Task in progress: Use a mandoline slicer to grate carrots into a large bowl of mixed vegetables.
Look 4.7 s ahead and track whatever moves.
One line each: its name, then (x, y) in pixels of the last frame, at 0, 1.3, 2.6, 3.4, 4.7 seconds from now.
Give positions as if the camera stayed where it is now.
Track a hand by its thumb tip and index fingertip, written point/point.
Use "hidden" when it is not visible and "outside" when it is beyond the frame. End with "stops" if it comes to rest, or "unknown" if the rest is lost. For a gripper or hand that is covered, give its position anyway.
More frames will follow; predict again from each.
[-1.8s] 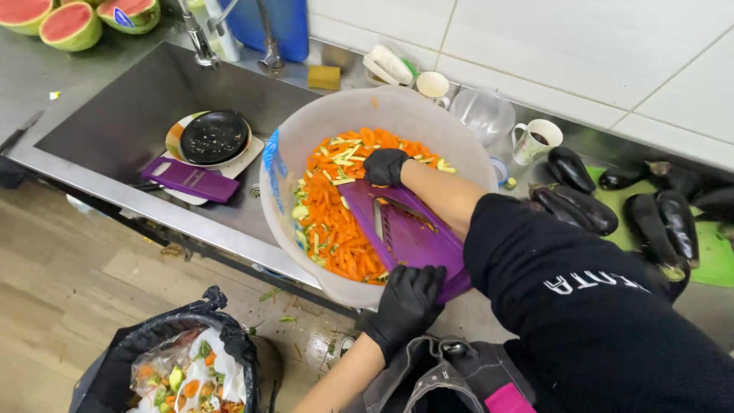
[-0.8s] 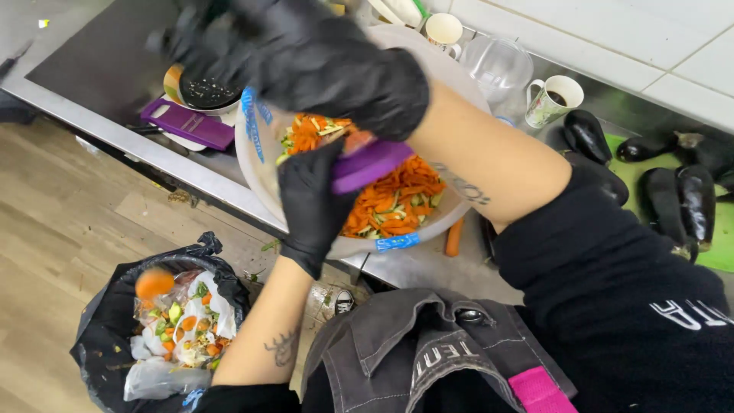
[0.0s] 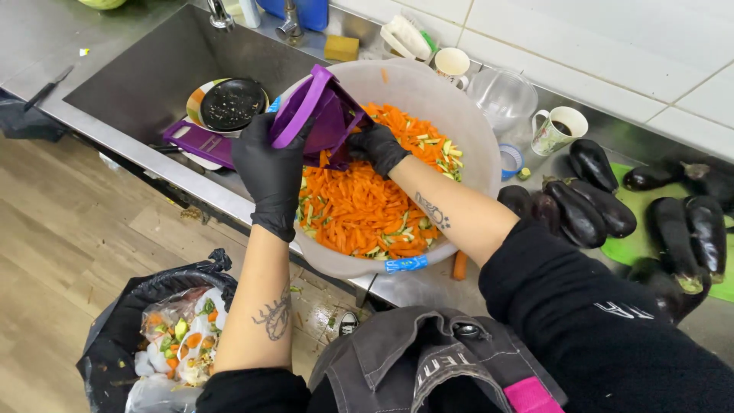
purple mandoline slicer: (321, 117) (237, 140) stops
left hand: (309, 121)/(283, 117) (338, 169)/(326, 150) (354, 165)/(349, 165) (354, 161)/(346, 161) (358, 164)/(352, 160)
right hand: (349, 137)/(349, 117) (369, 161)/(374, 152) (367, 175)/(361, 164) (358, 179)/(361, 174) (360, 173)/(356, 175)

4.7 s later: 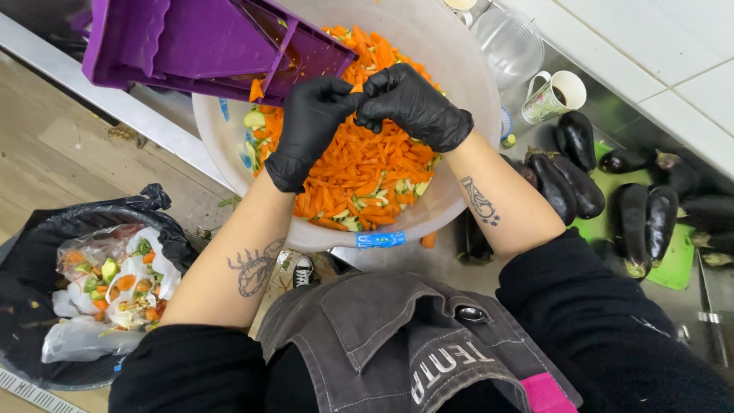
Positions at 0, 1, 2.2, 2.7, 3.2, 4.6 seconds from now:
wide carrot slice: (357, 92) (349, 77) (353, 97) (352, 105) (349, 100) (362, 77)
left hand: (359, 98)/(351, 92) (343, 84)/(336, 79) (359, 108)/(349, 91) (352, 95)/(350, 100) (342, 89)/(349, 96) (351, 74)/(338, 85)
right hand: (366, 111)/(360, 113) (352, 84)/(355, 91) (354, 86)/(358, 96) (353, 83)/(360, 101) (353, 81)/(355, 95) (361, 91)/(354, 86)

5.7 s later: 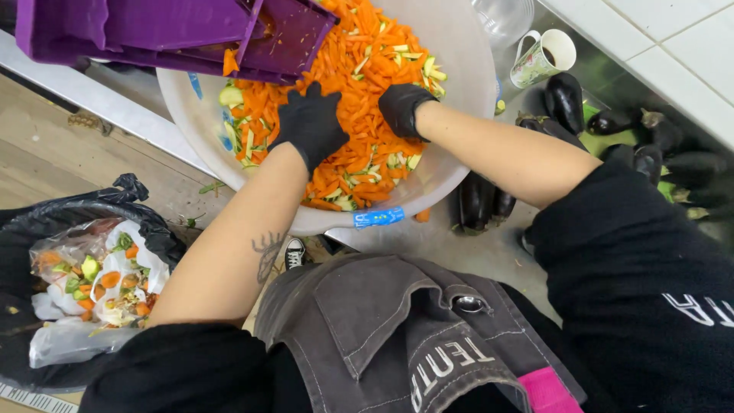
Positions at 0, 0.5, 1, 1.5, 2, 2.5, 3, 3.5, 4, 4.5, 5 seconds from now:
wide carrot slice: hidden (384, 93) (377, 89) (362, 91) (357, 68) hidden hidden hidden hidden hidden hidden
left hand: (344, 125)/(336, 88) (350, 161)/(368, 152) (354, 140)/(331, 125) (362, 85)/(358, 91) (349, 86)/(348, 68) (352, 86)/(339, 63) (328, 93)/(325, 94) (326, 82)/(322, 80) (341, 69)/(332, 62) (346, 72)/(334, 60) (335, 65)/(330, 60)
right hand: (395, 124)/(399, 121) (387, 98)/(379, 90) (380, 91)/(372, 80) (362, 88)/(367, 79) (364, 73)/(355, 59) (361, 95)/(367, 90) (361, 96)/(357, 70) (345, 99)/(348, 87) (348, 73)/(348, 66) (348, 77)/(346, 70) (352, 71)/(348, 64)

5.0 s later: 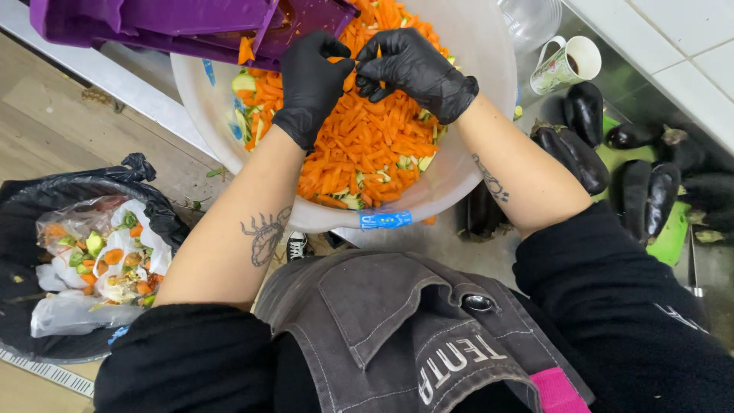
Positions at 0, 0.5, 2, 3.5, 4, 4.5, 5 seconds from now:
wide carrot slice: (344, 64) (355, 65) (351, 55) (362, 83) hidden hidden hidden
left hand: (348, 59)/(343, 54) (354, 64)/(343, 57) (351, 63)/(344, 37) (363, 69)/(350, 81) (355, 83)/(341, 87) (351, 72)/(340, 71) (366, 72)/(359, 58)
right hand: (364, 66)/(362, 59) (362, 77)/(364, 73) (362, 69)/(369, 60) (362, 66)/(374, 89) (382, 104)/(397, 108) (395, 132)/(398, 120) (361, 82)/(360, 82)

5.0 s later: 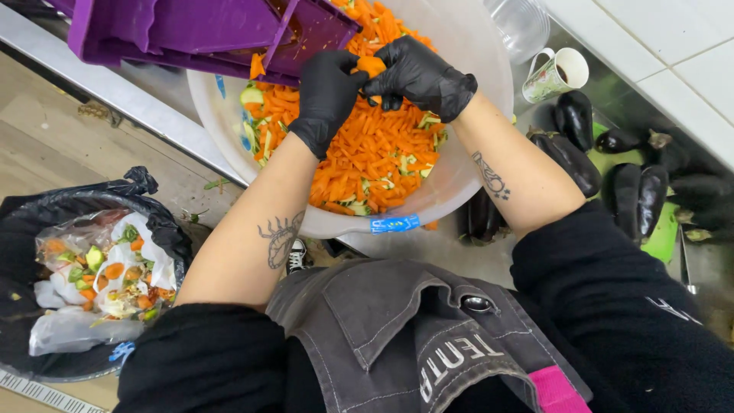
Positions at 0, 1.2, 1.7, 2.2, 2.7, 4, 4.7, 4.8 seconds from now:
left hand: (369, 79)/(363, 66) (359, 67)/(355, 44) (359, 68)/(351, 59) (350, 67)/(352, 60) (354, 60)/(355, 58) (335, 62)/(332, 57) (360, 76)/(347, 66) (357, 74)/(345, 68)
right hand: (366, 88)/(365, 88) (379, 71)/(367, 70) (371, 61)/(374, 57) (367, 66)/(367, 57) (368, 63)/(366, 59) (380, 79)/(377, 74) (367, 68)/(370, 63) (364, 70)/(371, 67)

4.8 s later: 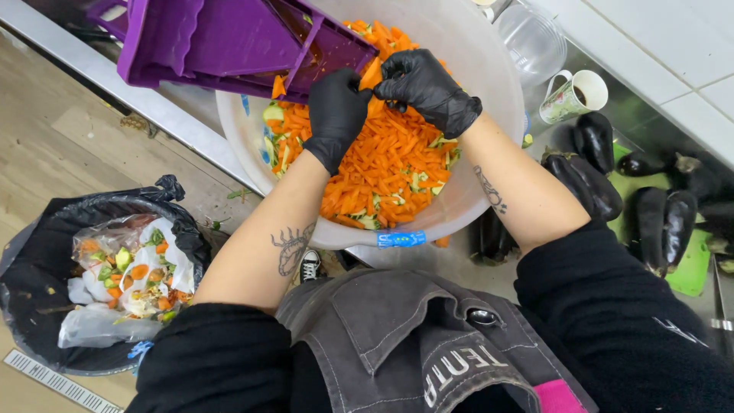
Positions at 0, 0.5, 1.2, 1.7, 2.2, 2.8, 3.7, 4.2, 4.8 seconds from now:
wide carrot slice: (370, 76) (364, 64) (363, 65) (357, 55) (366, 54) (353, 66) (367, 78) (364, 75) hidden
left hand: (371, 92)/(359, 86) (366, 83)/(353, 75) (361, 78)/(353, 69) (358, 72)/(347, 61) (359, 67)/(357, 61) (352, 77)/(344, 61) (366, 90)/(360, 71) (356, 79)/(354, 62) (348, 68)/(344, 59)
right hand: (378, 89)/(384, 85) (370, 83)/(380, 85) (376, 88)/(380, 93) (366, 78)/(370, 83) (370, 67)/(366, 66) (366, 72)/(369, 83) (379, 81)/(374, 74) (375, 76)/(374, 87) (425, 75)/(429, 56)

